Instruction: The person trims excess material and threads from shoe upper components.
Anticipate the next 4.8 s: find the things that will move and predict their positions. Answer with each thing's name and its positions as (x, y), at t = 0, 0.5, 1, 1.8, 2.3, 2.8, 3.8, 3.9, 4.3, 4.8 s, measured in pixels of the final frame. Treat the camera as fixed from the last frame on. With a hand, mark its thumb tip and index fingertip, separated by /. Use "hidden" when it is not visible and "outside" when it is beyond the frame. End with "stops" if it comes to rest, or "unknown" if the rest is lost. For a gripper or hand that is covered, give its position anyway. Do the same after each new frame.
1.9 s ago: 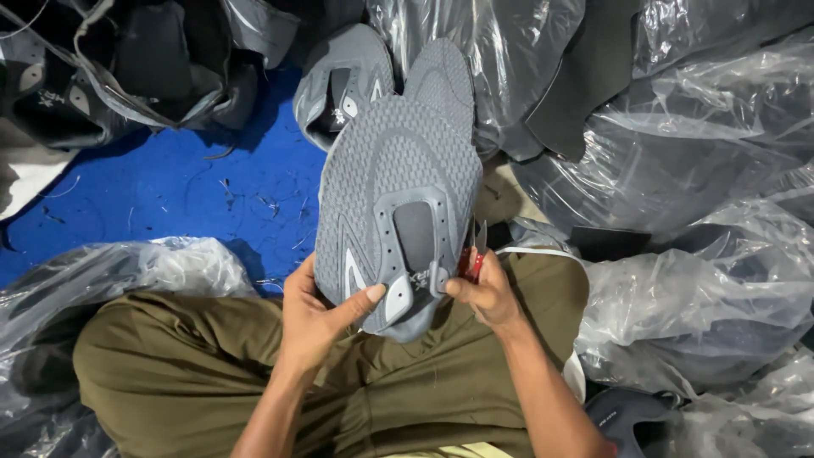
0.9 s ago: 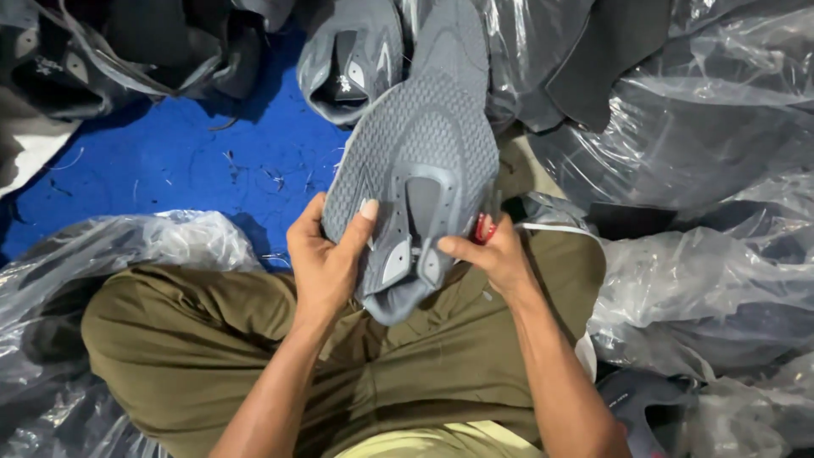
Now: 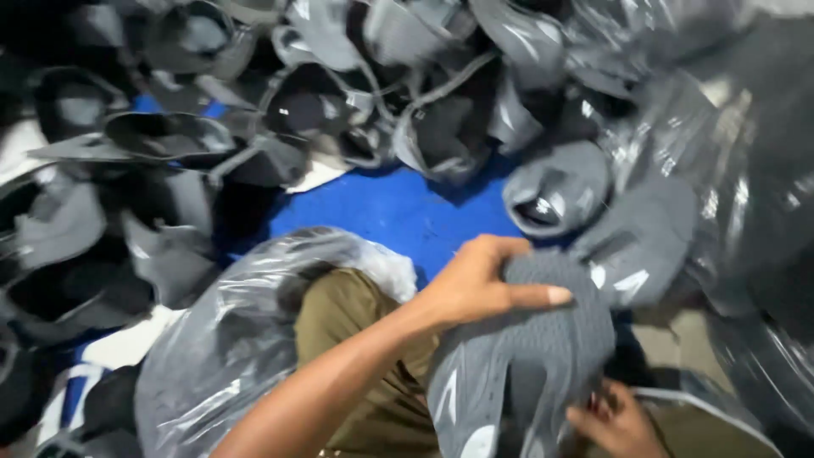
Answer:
grey knit shoe upper: (524, 363) (268, 194) hidden hidden hidden hidden hidden hidden hidden hidden
grey knit shoe upper: (640, 242) (640, 242) (640, 242) (629, 235) (708, 331) outside outside outside outside outside
red-handled thread snips: hidden hidden hidden (634, 300) (725, 288) outside outside outside outside outside
left hand: (556, 296)/(543, 267) (203, 112)/(219, 88) (239, 150)/(238, 157) (572, 256)/(562, 265) unknown

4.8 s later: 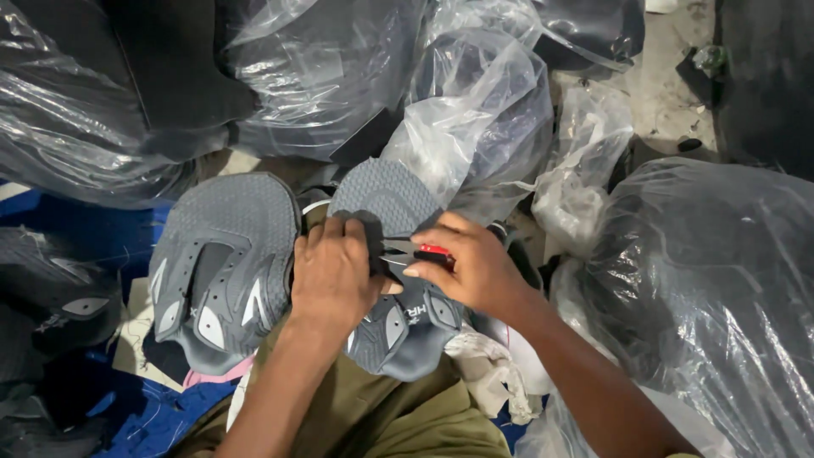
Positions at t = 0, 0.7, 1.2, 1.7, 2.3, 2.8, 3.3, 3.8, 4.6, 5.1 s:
grey knit shoe upper: (392, 267) (391, 270) (381, 272) (386, 274) (381, 280) (378, 274) (374, 263) (363, 271) (359, 283) (139, 170)
red-handled thread snips: (420, 252) (462, 224) (462, 217) (456, 213) (424, 233) (410, 226) (407, 237) (388, 252) (357, 236) (472, 143)
left hand: (392, 290)/(357, 237) (397, 292)/(362, 271) (387, 270)/(397, 242) (381, 235)/(376, 229) (370, 217)/(361, 212) (372, 218)/(360, 215) (125, 278)/(80, 285) (346, 293)/(316, 261) (346, 317)/(325, 279) (227, 292)/(193, 240)
right hand: (411, 270)/(418, 237) (440, 233)/(444, 212) (440, 239)/(437, 211) (437, 233)/(433, 207) (411, 250)/(415, 224) (397, 241)/(406, 218) (399, 256)/(400, 229) (375, 263)/(378, 245) (341, 251)/(339, 224) (447, 164)/(449, 139)

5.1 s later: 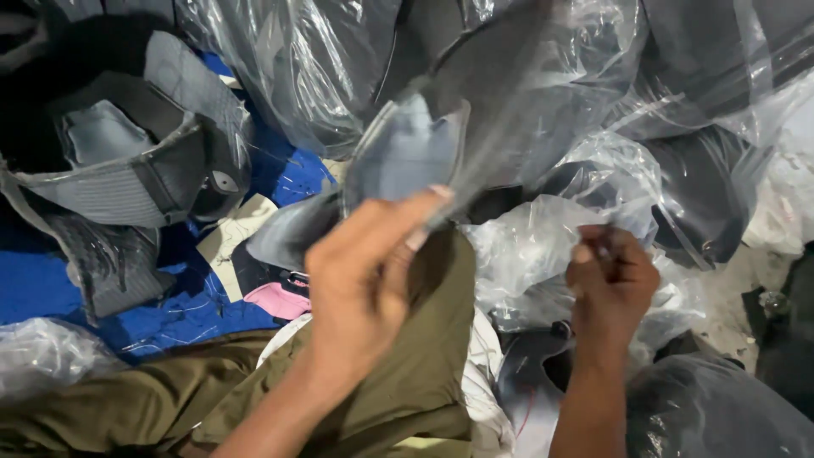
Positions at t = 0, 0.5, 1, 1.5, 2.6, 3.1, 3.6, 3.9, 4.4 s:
grey knit shoe upper: (426, 140) (426, 267) (416, 263) (417, 262) (413, 265) (413, 272) stops
red-handled thread snips: (605, 248) (489, 262) (499, 269) (496, 270) (488, 284) (506, 287) (492, 291) (492, 295) (493, 300)
left hand: (406, 249)/(428, 201) (425, 354)/(433, 316) (455, 310)/(440, 268) (453, 293)/(455, 269) (452, 291)/(448, 274) (448, 275)/(444, 280) (451, 276)/(441, 286) (450, 278)/(439, 288) (450, 280)/(444, 284)
right hand: (577, 253)/(586, 236) (475, 270)/(476, 261) (475, 270)/(470, 265) (472, 263)/(475, 265) (467, 282)/(472, 285) (493, 299)/(500, 275) (473, 299)/(487, 275) (471, 298)/(489, 280) (476, 299)/(490, 287)

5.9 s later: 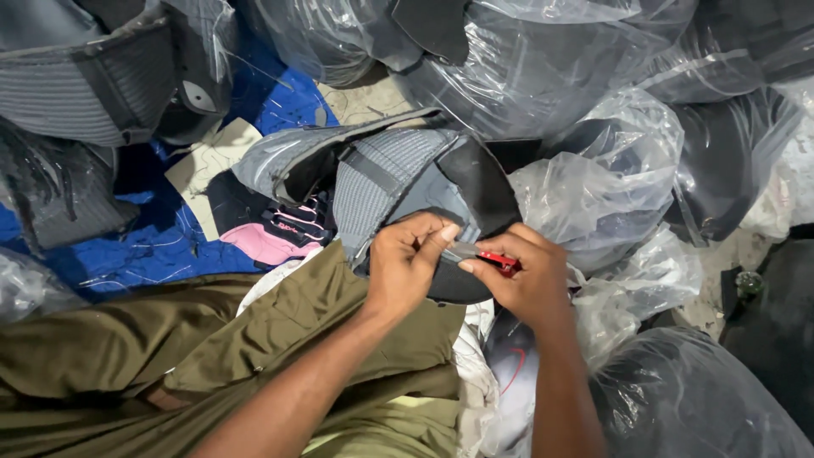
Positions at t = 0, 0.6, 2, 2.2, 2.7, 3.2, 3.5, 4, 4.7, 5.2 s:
grey knit shoe upper: (426, 210) (428, 217) (446, 242) (446, 241) (445, 237) (447, 237) (446, 233) (445, 235) (439, 236) (438, 238)
red-handled thread snips: (487, 257) (477, 269) (440, 256) (438, 255) (446, 253) (446, 252) (446, 249) (444, 250) stops
left hand: (452, 229)/(451, 239) (176, 49)/(184, 53) (314, 276)/(314, 262) (341, 266)/(327, 241) (376, 258)/(362, 263) (378, 263)/(364, 270) (390, 248)/(364, 221) (350, 265)/(355, 238) (363, 261)/(359, 248) (360, 246)/(355, 233)
right hand: (464, 265)/(483, 251) (458, 280)/(477, 259) (422, 270)/(437, 245) (419, 269)/(434, 243) (424, 264)/(440, 244) (428, 265)/(444, 242) (430, 263)/(445, 243) (426, 262)/(442, 242) (424, 260)/(442, 244) (419, 260)/(440, 242)

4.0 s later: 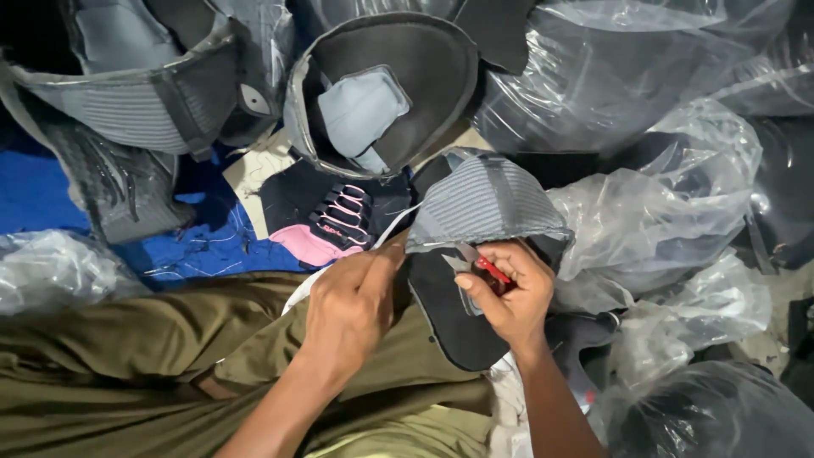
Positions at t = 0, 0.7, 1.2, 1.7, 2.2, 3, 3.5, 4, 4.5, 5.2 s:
grey knit shoe upper: (483, 251) (479, 252) (476, 252) (476, 254) (479, 254) (471, 252) (471, 259) (465, 257) stops
red-handled thread snips: (481, 265) (477, 264) (476, 268) (477, 272) (432, 275) (420, 277) (465, 272) (458, 262) (456, 265) (426, 291)
left hand: (386, 274)/(393, 248) (400, 274)/(398, 262) (396, 254)/(392, 242) (393, 279)/(385, 281) (389, 280)/(383, 284) (386, 294)/(379, 296) (305, 253)/(298, 250) (380, 258)/(377, 246) (365, 253)/(364, 262) (373, 273)/(368, 278)
right hand: (461, 275)/(479, 256) (459, 273)/(478, 258) (454, 273)/(477, 256) (450, 280)/(476, 261) (412, 282)/(440, 262) (404, 282)/(424, 265) (442, 279)/(468, 257) (436, 272)/(462, 252) (433, 273)/(459, 253) (407, 300)/(432, 275)

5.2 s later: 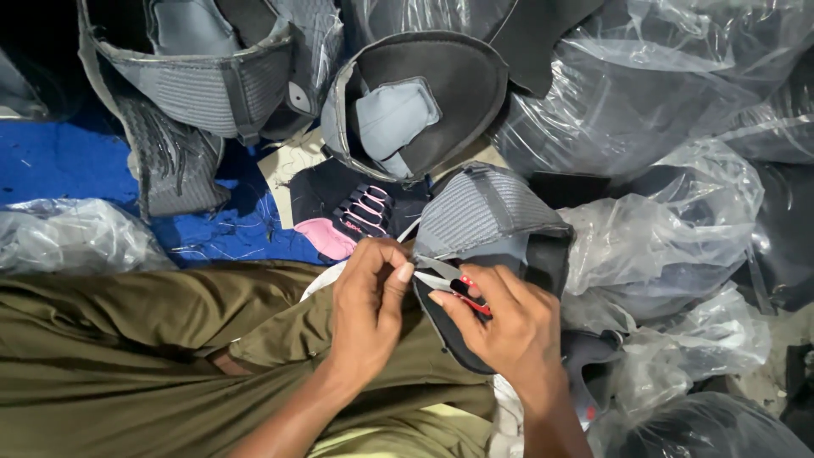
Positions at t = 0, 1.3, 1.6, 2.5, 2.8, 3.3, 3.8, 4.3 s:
grey knit shoe upper: (491, 254) (478, 258) (461, 257) (446, 264) (435, 273) (422, 272) (418, 264) (419, 285)
red-handled thread snips: (455, 286) (481, 270) (516, 298) (552, 257) (562, 271) (544, 265) (540, 264) (557, 267)
left hand: (406, 265)/(400, 269) (400, 259)/(393, 232) (378, 234)/(378, 212) (372, 237)/(383, 228) (355, 236)/(368, 227) (339, 235)/(354, 228) (331, 233)/(344, 218) (329, 230)/(324, 184)
right hand: (436, 294)/(463, 272) (457, 282)/(482, 260) (468, 287)/(497, 261) (524, 244)/(539, 231) (527, 254)/(536, 244) (525, 256)/(521, 244) (515, 250)/(513, 238) (534, 253)/(533, 232)

